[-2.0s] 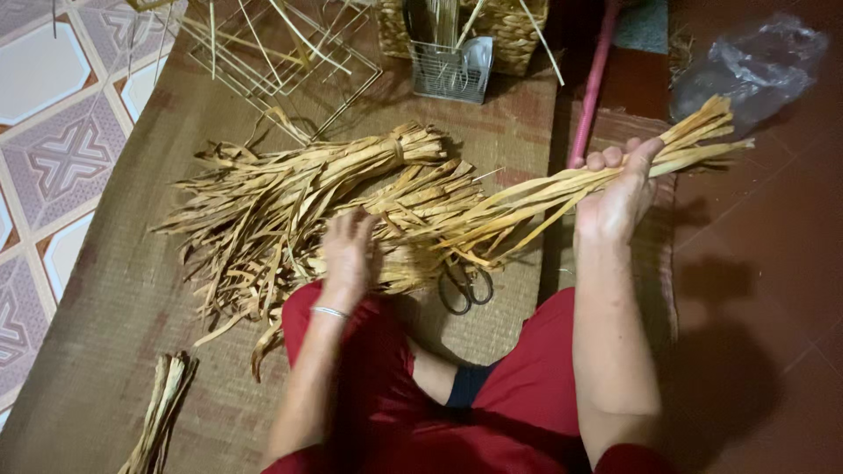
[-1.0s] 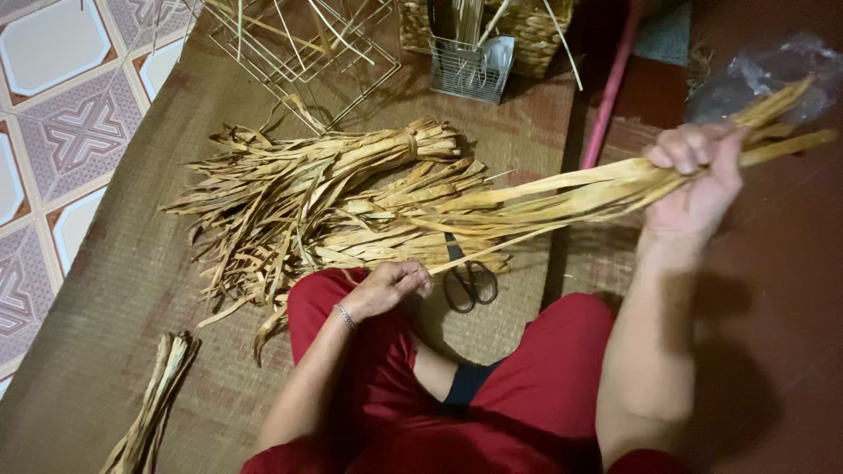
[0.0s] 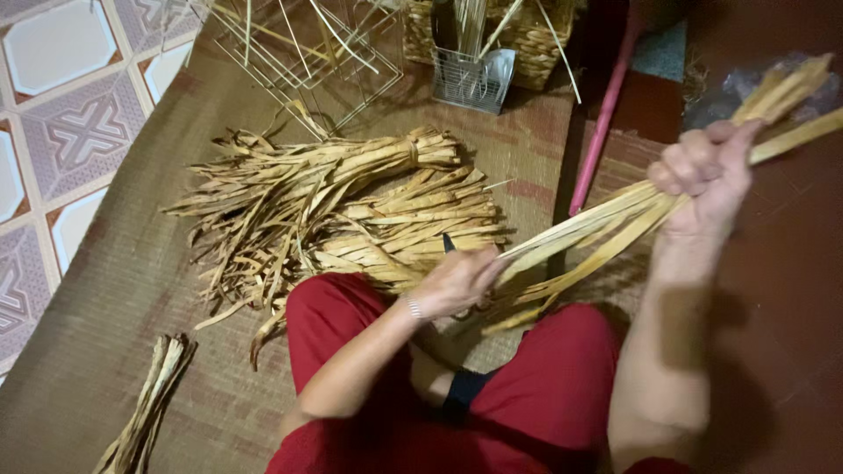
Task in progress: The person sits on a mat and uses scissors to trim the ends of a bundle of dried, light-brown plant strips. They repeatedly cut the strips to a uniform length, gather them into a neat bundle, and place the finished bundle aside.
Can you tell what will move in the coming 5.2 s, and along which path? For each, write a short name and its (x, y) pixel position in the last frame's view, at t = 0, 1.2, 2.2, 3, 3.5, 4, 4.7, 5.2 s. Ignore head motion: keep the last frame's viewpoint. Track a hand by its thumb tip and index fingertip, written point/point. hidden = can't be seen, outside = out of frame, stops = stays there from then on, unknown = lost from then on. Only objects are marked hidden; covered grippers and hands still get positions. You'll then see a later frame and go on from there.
handful of long dried strips: (639, 211) (590, 184) (565, 215) (76, 241) outside outside (121, 433) (121, 433)
left hand: (507, 265)/(495, 276) (510, 231)/(513, 227) (414, 253)/(413, 177) (68, 218)/(2, 196) (90, 367)/(58, 385) (195, 399)/(125, 385) (430, 234)/(435, 224) (451, 238)/(450, 245)
right hand: (758, 140)/(713, 153) (653, 120)/(637, 109) (696, 153)/(652, 176) (521, 213)/(512, 209) (518, 232)/(514, 233) (520, 243)/(513, 244) (463, 308)/(468, 288) (506, 242)/(502, 232)

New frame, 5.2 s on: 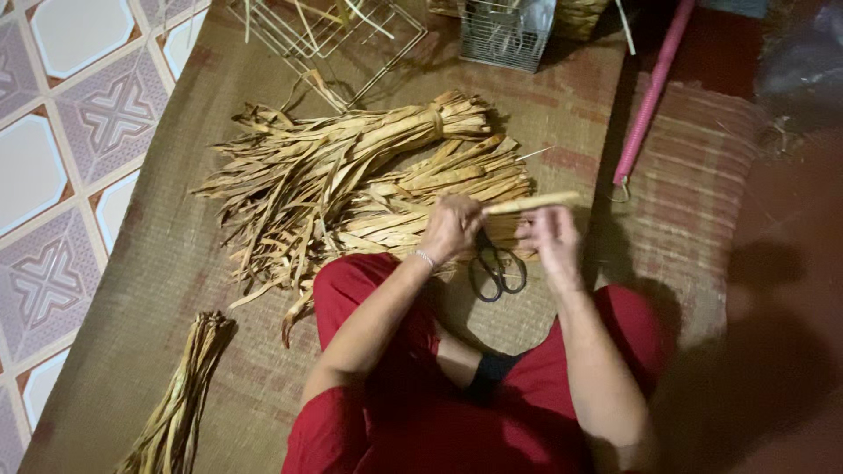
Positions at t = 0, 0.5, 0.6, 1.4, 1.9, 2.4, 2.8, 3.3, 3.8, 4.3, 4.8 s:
large tied bundle of dried strips: (342, 151) (342, 151) (342, 151) (342, 151) (342, 151) (342, 151) (343, 140) (337, 121) (329, 130) stops
few flat dried strips: (494, 209) (497, 219) (497, 223) (465, 277) (470, 249) (472, 249) (468, 245) (472, 244) (548, 267) (534, 292) (521, 295)
thin pale stick: (531, 155) (531, 155) (531, 155) (531, 155) (531, 155) (531, 155) (531, 155) (531, 155) (531, 155) (532, 187) (537, 197)
left hand: (478, 208)/(477, 216) (426, 231)/(422, 225) (386, 234)/(384, 226) (444, 173)/(445, 168) (474, 197)/(476, 203) (489, 216)/(489, 204) (383, 154)/(382, 144) (417, 159)/(413, 150) (439, 209)/(437, 187) (439, 261)/(454, 222) (488, 201)/(483, 201)
right hand: (540, 214)/(537, 201) (652, 203)/(635, 197) (661, 212)/(645, 207) (563, 204)/(552, 206) (515, 203)/(508, 193) (518, 207)/(512, 196) (539, 212)/(526, 213) (539, 210)/(526, 213) (740, 248)/(718, 282) (680, 224)/(656, 239) (623, 219)/(616, 227)

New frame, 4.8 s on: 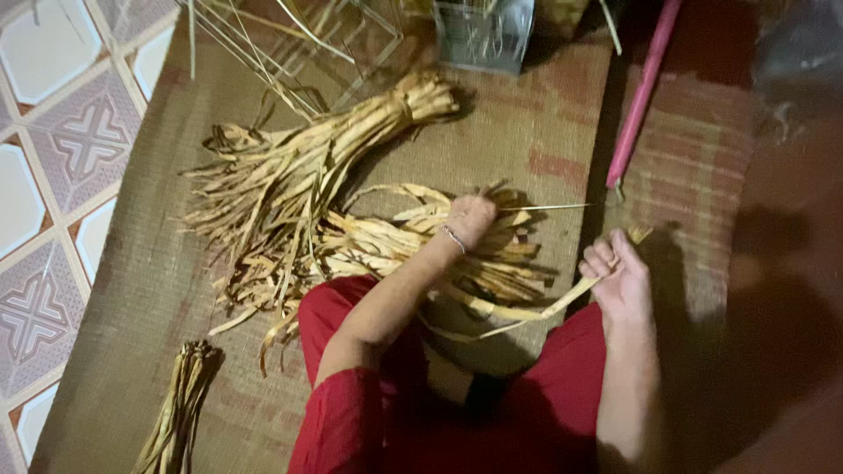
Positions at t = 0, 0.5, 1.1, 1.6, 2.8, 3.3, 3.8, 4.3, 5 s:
black scissors: (476, 291) (476, 291) (476, 291) hidden (469, 290) (476, 281) (522, 286) (607, 295) (580, 298)
few flat dried strips: (520, 315) (524, 325) (532, 315) (530, 303) (323, 262) (133, 265) (428, 231) (495, 243) (529, 255)
thin pale stick: (533, 208) (467, 87) outside hidden hidden hidden hidden hidden hidden
left hand: (483, 215)/(478, 215) (445, 32)/(436, 21) outside outside (288, 260)/(287, 248) outside (415, 178)/(428, 158) (537, 219)/(541, 209) (566, 246)/(562, 244)
right hand: (620, 231)/(613, 240) (611, 242)/(607, 252) (615, 231)/(613, 247) (618, 228)/(601, 222) (482, 309)/(475, 304) (466, 297)/(476, 273) (499, 285)/(511, 263) (586, 295)/(613, 256) (563, 303)/(568, 277)

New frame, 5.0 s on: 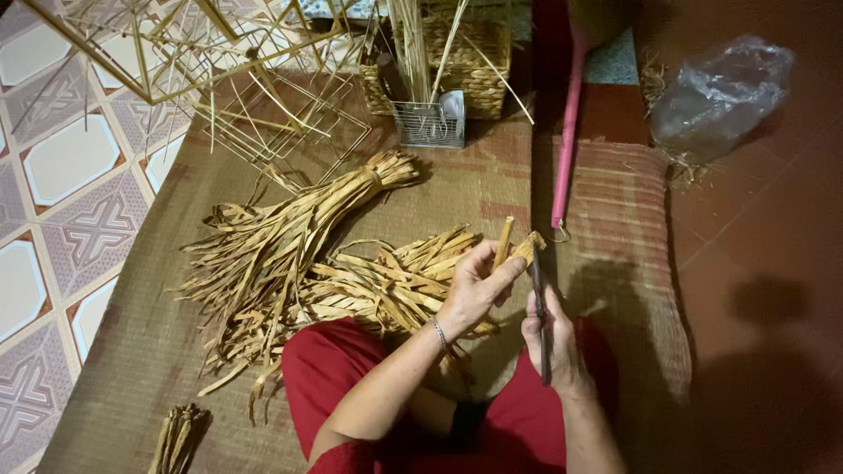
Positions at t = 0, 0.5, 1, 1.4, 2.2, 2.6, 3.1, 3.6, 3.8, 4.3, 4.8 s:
black scissors: (540, 309) (535, 306) (553, 288) (493, 308) (454, 316) (437, 311) (443, 311) (449, 316) (448, 353) (444, 363) (436, 368)
loose bundle of dried strips: (385, 283) (385, 283) (385, 283) (385, 283) (385, 283) (385, 283) (385, 283) (385, 283) (385, 283) (385, 283) (399, 296)
few flat dried strips: (490, 274) (487, 277) (457, 278) (408, 216) (347, 206) (381, 196) (131, 288) (212, 323) (278, 351) (289, 361) (290, 358)
left hand: (517, 262)/(515, 262) (512, 263)/(509, 272) (471, 257)/(474, 259) (420, 208)/(406, 172) (298, 183)/(296, 158) (219, 169)/(223, 165) (112, 170)/(124, 176) (317, 248)/(308, 264) (383, 282)/(375, 285) (393, 271)/(391, 270) (392, 265)/(389, 264)
right hand: (526, 314)/(529, 296) (523, 306)/(526, 290) (557, 289)/(534, 274) (477, 311)/(481, 304) (456, 313)/(449, 297) (439, 321)/(441, 296) (440, 319)/(446, 291) (440, 327)/(450, 294) (456, 372)/(452, 342) (451, 378)/(454, 371) (431, 292)/(428, 275)

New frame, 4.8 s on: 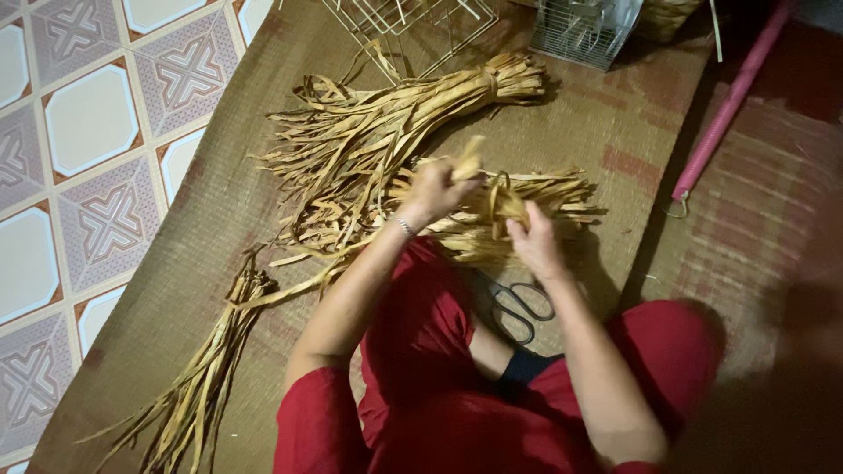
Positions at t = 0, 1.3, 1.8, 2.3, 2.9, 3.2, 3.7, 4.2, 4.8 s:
loose bundle of dried strips: (474, 217) (468, 201) (468, 201) (472, 200) (476, 201) (476, 201) (473, 214) stops
few flat dried strips: (356, 250) (364, 241) (368, 243) (372, 240) (366, 239) (370, 243) (355, 248) (354, 245) (263, 227)
left hand: (480, 184)/(476, 181) (519, 215)/(518, 200) (531, 218)/(532, 207) (521, 216)/(523, 204) (504, 210)/(495, 180) (533, 226)/(538, 202) (495, 177)/(493, 164) (470, 165)/(483, 168) (231, 173)/(239, 146)
right hand: (509, 222)/(512, 203) (567, 213)/(559, 224) (552, 219)/(555, 230) (548, 224)/(553, 215) (561, 221)/(565, 226) (550, 229)/(554, 224) (542, 228)/(547, 226) (539, 235)/(548, 218) (553, 224)/(563, 199)

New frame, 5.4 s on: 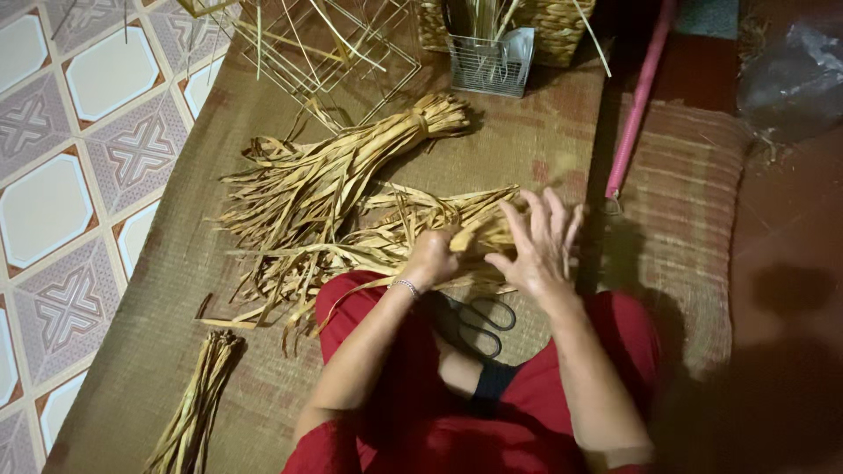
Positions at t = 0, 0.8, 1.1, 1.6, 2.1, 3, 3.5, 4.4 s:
loose bundle of dried strips: (428, 237) (454, 227) (437, 235) (432, 242) (446, 242) (433, 235) (433, 239) (426, 237)
few flat dried strips: (362, 270) (373, 261) (371, 259) (358, 262) (350, 249) (380, 260) (379, 258) (386, 261)
left hand: (461, 252)/(464, 230) (479, 268)/(486, 242) (470, 213)/(484, 222) (446, 206)/(461, 199) (393, 192)/(409, 198) (496, 234)/(497, 232) (457, 208)/(466, 215) (512, 235)/(493, 223)
right hand: (490, 252)/(504, 212) (549, 219)/(525, 204) (531, 244)/(509, 251) (512, 243)/(502, 237) (509, 236)/(504, 231) (503, 248)/(504, 236) (512, 241)/(504, 245) (503, 243)/(501, 243)

